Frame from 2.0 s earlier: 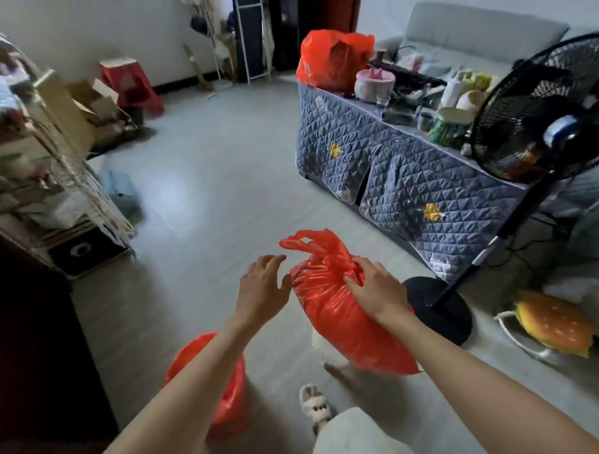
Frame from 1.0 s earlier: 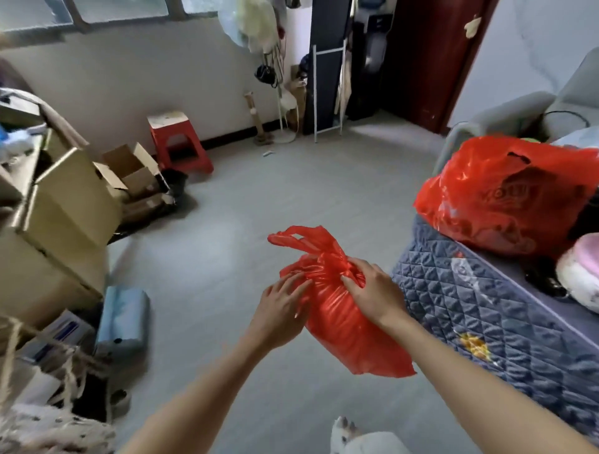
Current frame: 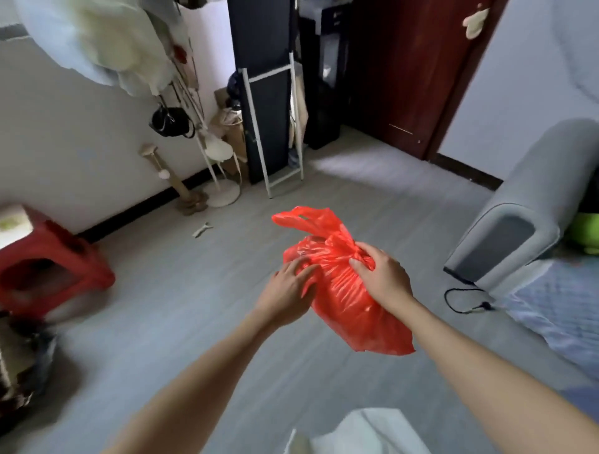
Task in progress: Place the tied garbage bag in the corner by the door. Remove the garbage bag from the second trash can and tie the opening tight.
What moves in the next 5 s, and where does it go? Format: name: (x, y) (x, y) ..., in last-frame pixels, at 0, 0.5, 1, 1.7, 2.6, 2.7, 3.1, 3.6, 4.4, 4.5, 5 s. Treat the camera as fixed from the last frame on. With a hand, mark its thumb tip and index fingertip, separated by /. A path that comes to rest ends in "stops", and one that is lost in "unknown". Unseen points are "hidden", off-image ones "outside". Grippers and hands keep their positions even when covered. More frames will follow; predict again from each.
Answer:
tied red garbage bag: (351, 295) (391, 189) (429, 155) (459, 178) (460, 186) (464, 179) (464, 180) (464, 180) hidden hidden hidden
left hand: (319, 285)/(319, 270) (377, 130)/(380, 130) (421, 93)/(426, 90) (470, 125)/(472, 124) (468, 137)/(470, 137) (474, 127)/(475, 129) (496, 97)/(500, 100) (469, 155)/(475, 164) outside outside unknown
right hand: (350, 259)/(355, 243) (400, 119)/(405, 115) (442, 83)/(447, 81) (483, 125)/(486, 124) (476, 150)/(475, 151) (484, 138)/(482, 140) (503, 110)/(502, 113) (453, 159)/(458, 166) (365, 450)/outside outside unknown

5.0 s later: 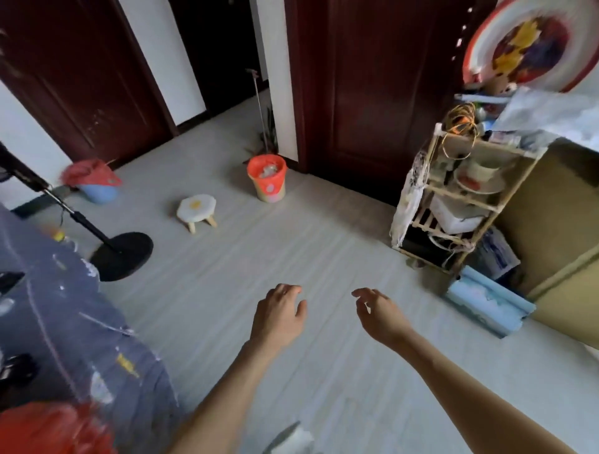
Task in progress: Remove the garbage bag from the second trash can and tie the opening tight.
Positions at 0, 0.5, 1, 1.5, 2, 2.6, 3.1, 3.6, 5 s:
left hand: (303, 299)/(300, 286) (239, 150)/(239, 149) (229, 99)/(230, 100) (242, 79)/(245, 80) (259, 122)/(263, 124) (277, 157)/(279, 157) (273, 157)/(273, 156) (275, 155)/(277, 157) (268, 164)/(270, 161)
right hand: (360, 302)/(352, 294) (284, 155)/(281, 156) (262, 105)/(261, 107) (262, 93)/(264, 95) (269, 136)/(273, 138) (284, 173)/(288, 175) (278, 172)/(282, 172) (281, 169)/(284, 172) (278, 175)/(283, 175)

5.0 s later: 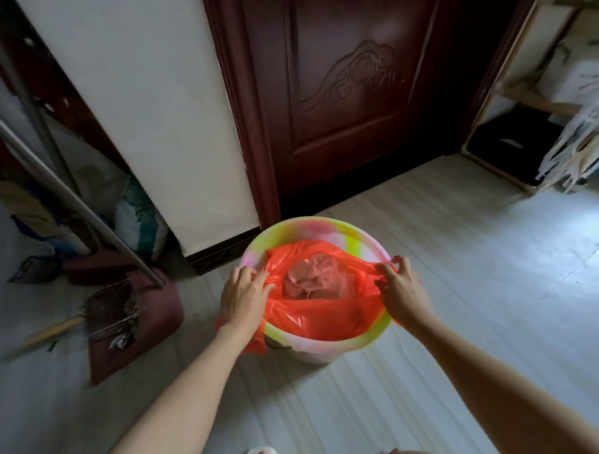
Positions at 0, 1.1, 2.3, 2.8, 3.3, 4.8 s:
red garbage bag with clear plastic waste: (323, 292) (312, 287) (318, 292) (338, 291) (382, 245) outside
pink, green and white trash can: (318, 295) (318, 295) (325, 303) (342, 311) (343, 290) (343, 290)
left hand: (275, 295)/(266, 282) (337, 334)/(336, 318) (275, 311)/(240, 287) (279, 298)/(271, 283) (309, 217)/(302, 200) outside
right hand: (376, 280)/(373, 266) (349, 294)/(351, 266) (372, 280)/(358, 269) (400, 223)/(386, 216) (469, 113)/(450, 107) outside

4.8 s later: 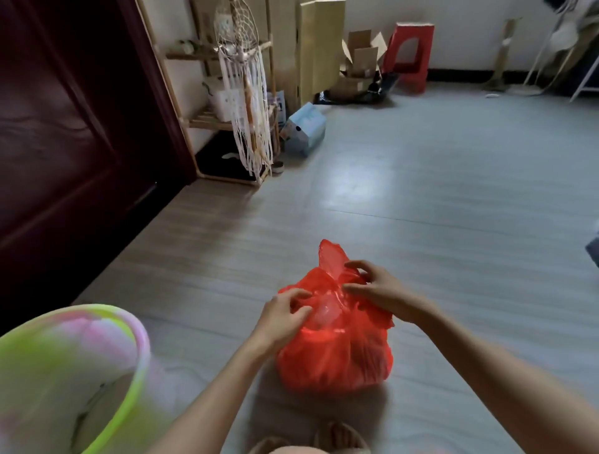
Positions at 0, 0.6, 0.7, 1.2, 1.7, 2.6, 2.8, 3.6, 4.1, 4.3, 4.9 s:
red garbage bag with clear plastic waste: (334, 337) (333, 355) (335, 356) (318, 350) (319, 338) (343, 358) (338, 342) (322, 315) (320, 313) (313, 321) (308, 330)
left hand: (308, 305)/(313, 292) (295, 377)/(302, 336) (294, 394)/(307, 338) (228, 343)/(255, 295) (236, 254)/(235, 252) (342, 392)/(345, 326) (324, 338)/(325, 335) (273, 288)/(285, 270) (284, 271)/(291, 265) (297, 267)/(295, 269) (266, 301)/(269, 280)
right hand: (340, 286)/(340, 265) (400, 270)/(400, 237) (399, 275)/(415, 230) (417, 268)/(395, 248) (399, 225)/(398, 229) (370, 316)/(378, 322) (386, 289)/(387, 304) (363, 269)/(369, 266) (368, 258)/(378, 278) (366, 253)/(359, 272) (330, 301)/(344, 257)

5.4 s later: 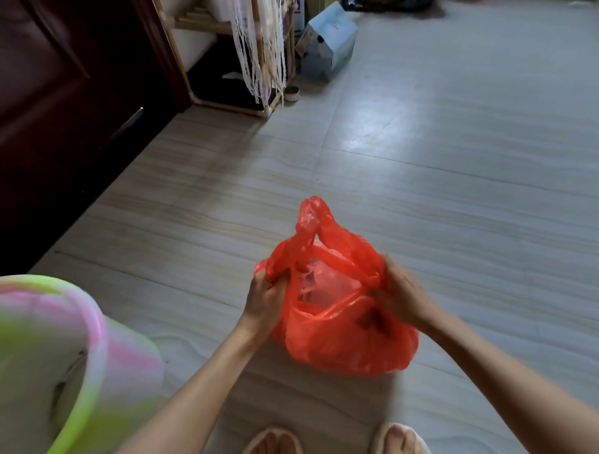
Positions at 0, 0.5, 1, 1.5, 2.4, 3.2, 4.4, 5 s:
red garbage bag with clear plastic waste: (337, 311) (341, 317) (348, 319) (340, 323) (339, 329) (335, 329) (334, 338) (333, 341)
left hand: (290, 268)/(299, 274) (321, 281)/(311, 246) (322, 294)/(320, 281) (310, 264)/(312, 260) (309, 272)/(305, 284) (315, 271)/(322, 279) (302, 262)/(325, 298) (299, 268)/(327, 294)
right hand: (363, 283)/(364, 256) (364, 285)/(368, 287) (372, 278)/(364, 269) (365, 283)/(363, 277) (352, 277)/(341, 270) (352, 275)/(347, 278) (333, 305)/(321, 273) (343, 244)/(335, 248)

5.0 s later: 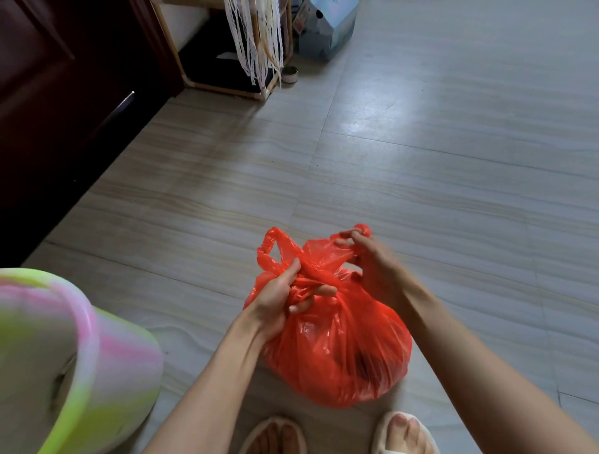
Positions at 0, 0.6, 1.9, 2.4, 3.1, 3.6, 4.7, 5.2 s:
red garbage bag with clear plastic waste: (335, 332) (338, 325) (334, 317) (330, 317) (332, 315) (332, 315) (326, 311) (320, 313)
left hand: (299, 257)/(328, 284) (307, 248)/(326, 261) (323, 271)/(324, 270) (327, 282)/(332, 269) (319, 261)/(325, 255) (306, 246)/(320, 254) (246, 283)/(260, 298) (241, 258)/(272, 280)
right hand: (346, 232)/(337, 235) (361, 306)/(368, 327) (334, 268)/(326, 264) (333, 253)/(339, 257) (374, 243)/(357, 233) (396, 195)/(398, 221) (418, 269)/(426, 268) (410, 250)/(403, 262)

